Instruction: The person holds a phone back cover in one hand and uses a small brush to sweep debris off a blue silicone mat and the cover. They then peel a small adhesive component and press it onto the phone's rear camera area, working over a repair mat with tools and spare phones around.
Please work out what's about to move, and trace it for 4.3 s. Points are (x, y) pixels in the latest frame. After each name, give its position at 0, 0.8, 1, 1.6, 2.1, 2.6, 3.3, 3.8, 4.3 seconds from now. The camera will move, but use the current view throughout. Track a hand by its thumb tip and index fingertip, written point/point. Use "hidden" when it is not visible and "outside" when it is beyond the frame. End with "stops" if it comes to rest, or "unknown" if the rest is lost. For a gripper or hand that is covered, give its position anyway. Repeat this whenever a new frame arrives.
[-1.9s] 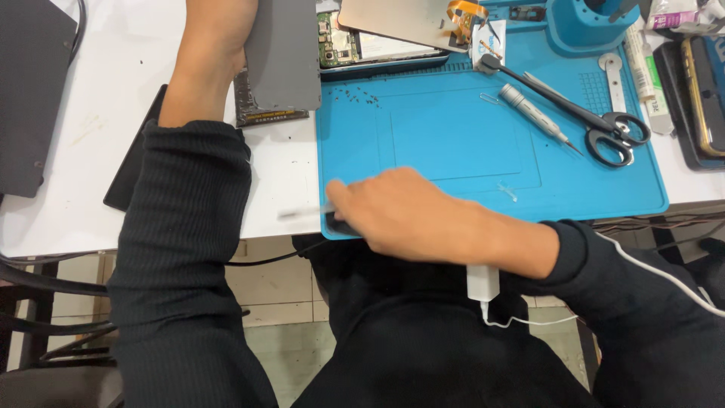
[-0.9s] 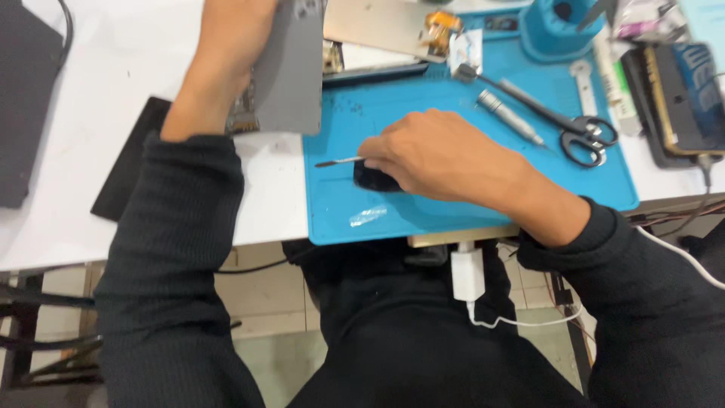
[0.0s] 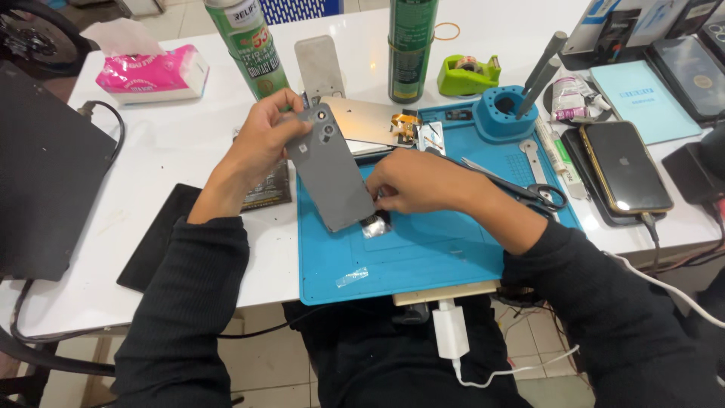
gray phone back cover: (330, 168) (365, 154) (363, 166) (400, 189) (403, 193) (395, 192) (391, 197) stops
left hand: (311, 122)/(303, 114) (344, 135)/(340, 110) (356, 135)/(358, 119) (385, 155)/(390, 149) (389, 159)/(395, 153) (382, 157)/(380, 163) (381, 162)/(376, 170) (381, 163)/(376, 170) (377, 156)/(378, 166)
right hand: (385, 207)/(380, 202) (391, 154)/(391, 154) (382, 144)/(380, 143) (406, 146)/(405, 156) (417, 154)/(414, 161) (400, 150)/(399, 157) (399, 159)/(402, 158) (400, 159)/(404, 159) (390, 146)/(390, 153)

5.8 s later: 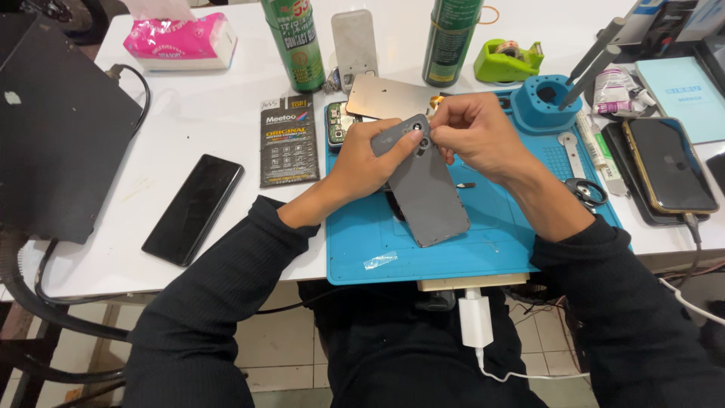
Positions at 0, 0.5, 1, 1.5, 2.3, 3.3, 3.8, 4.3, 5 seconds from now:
gray phone back cover: (424, 184) (423, 184) (423, 182) (419, 182) (409, 183) stops
left hand: (417, 136)/(411, 153) (416, 137)/(414, 151) (417, 137)/(419, 144) (414, 137)/(414, 148) (400, 131)/(409, 137) (413, 132)/(410, 140) (407, 130)/(404, 142) (411, 133)/(407, 142) (410, 135)/(407, 145)
right hand: (433, 134)/(431, 137) (435, 135)/(431, 137) (435, 134)/(428, 135) (430, 130)/(429, 137) (422, 141)/(420, 144) (420, 144)/(424, 149) (432, 129)/(431, 145) (426, 147)/(423, 157) (427, 151)/(423, 159)

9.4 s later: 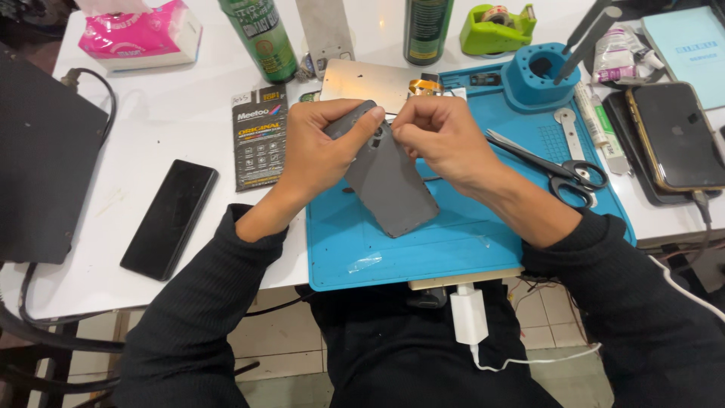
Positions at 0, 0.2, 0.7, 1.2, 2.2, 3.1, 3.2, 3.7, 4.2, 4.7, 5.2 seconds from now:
right hand: (396, 132)/(396, 139) (401, 132)/(400, 137) (406, 132)/(402, 133) (404, 126)/(405, 130) (404, 127)/(401, 132) (408, 131)/(402, 134) (409, 131)/(402, 134) (408, 132)/(406, 137) (410, 124)/(408, 124) (404, 127)/(400, 131) (407, 130)/(402, 133)

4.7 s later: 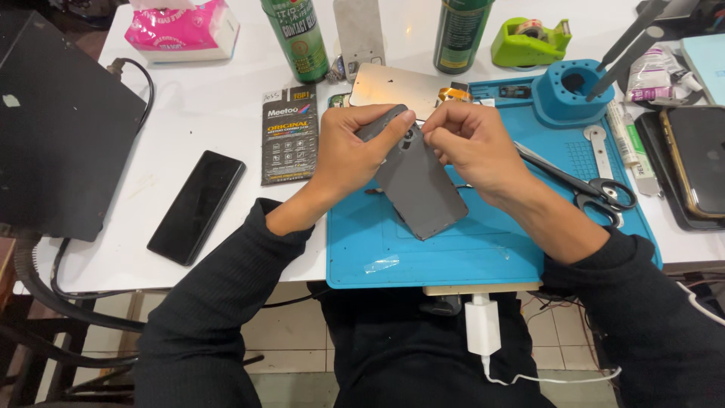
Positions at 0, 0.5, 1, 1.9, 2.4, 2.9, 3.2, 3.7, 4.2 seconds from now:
right hand: (427, 135)/(423, 138) (430, 138)/(424, 141) (427, 137)/(424, 138) (428, 135)/(424, 140) (428, 134)/(423, 139) (426, 136)/(422, 139) (428, 139)/(424, 140) (446, 134)/(446, 137) (425, 128)/(421, 134)

